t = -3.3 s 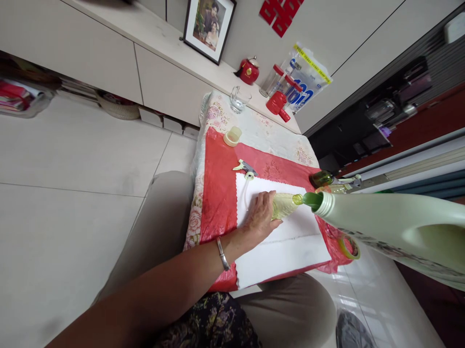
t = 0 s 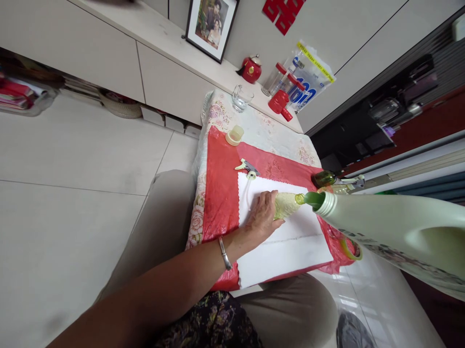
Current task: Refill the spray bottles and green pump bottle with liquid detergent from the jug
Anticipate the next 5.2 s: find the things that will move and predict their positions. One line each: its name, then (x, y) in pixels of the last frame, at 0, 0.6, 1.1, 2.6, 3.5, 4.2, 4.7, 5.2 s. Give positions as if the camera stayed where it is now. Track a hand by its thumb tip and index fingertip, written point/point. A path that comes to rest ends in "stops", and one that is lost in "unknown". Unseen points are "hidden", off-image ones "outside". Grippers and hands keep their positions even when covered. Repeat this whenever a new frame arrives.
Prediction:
yellow-green clear spray bottle: (286, 205) (284, 204) (285, 205) (311, 217) stops
grey and green trigger spray head: (248, 168) (248, 168) (248, 168) (248, 168) (248, 168) (316, 214) (356, 227) (385, 219)
left hand: (280, 221)/(280, 194) (279, 220)/(278, 193) (279, 221)/(276, 191) (267, 214)/(273, 195) (257, 185)/(251, 186) (331, 245)/(321, 246) (331, 240)/(324, 239) (287, 204)/(294, 190)

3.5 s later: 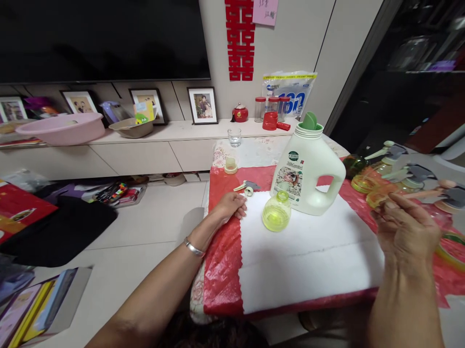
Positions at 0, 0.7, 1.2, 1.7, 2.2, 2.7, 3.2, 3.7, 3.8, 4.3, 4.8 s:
grey and green trigger spray head: (248, 187) (318, 209) (368, 209) (400, 184) (327, 181) (296, 185) (292, 189) (286, 188) (286, 188) (289, 190) (288, 193)
left hand: (252, 199)/(247, 201) (295, 235)/(297, 242) (294, 229)/(299, 233) (269, 207)/(273, 191) (275, 207)/(280, 190) (281, 198)/(280, 182) (286, 195)/(287, 186) (285, 195)/(281, 189) (285, 196)/(281, 190) (284, 195)/(285, 189) (285, 197)/(288, 188)
right hand: (382, 206)/(390, 196) (354, 221)/(349, 184) (385, 211)/(387, 196) (402, 191)/(434, 183) (333, 191)/(346, 177) (303, 190)/(307, 178) (301, 194)/(302, 181) (301, 197)/(299, 192) (294, 199)/(294, 195) (288, 199)/(292, 202) (287, 200)/(285, 193)

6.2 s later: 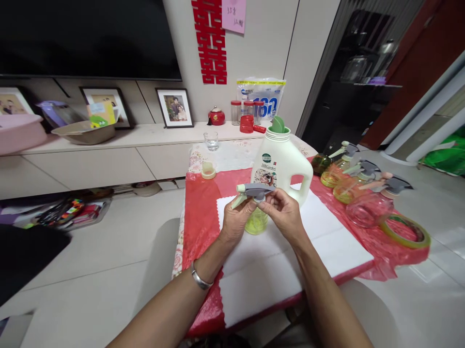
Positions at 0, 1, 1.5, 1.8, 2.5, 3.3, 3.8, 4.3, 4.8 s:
right hand: (259, 203)/(267, 204) (260, 204)/(259, 198) (262, 202)/(258, 196) (256, 205)/(261, 196) (253, 205)/(258, 197) (258, 203)/(255, 196) stops

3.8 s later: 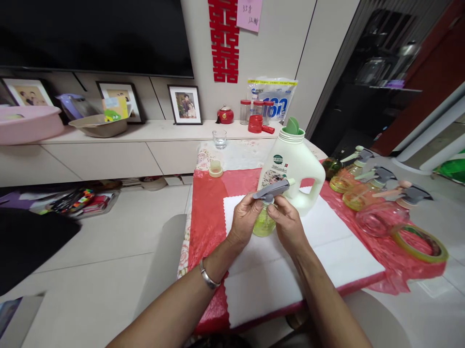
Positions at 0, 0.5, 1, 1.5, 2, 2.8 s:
left hand: (264, 201)/(267, 196) (265, 203)/(267, 195) (264, 204)/(267, 195) (266, 205)/(267, 194) (267, 205)/(266, 193) (269, 214)/(261, 194)

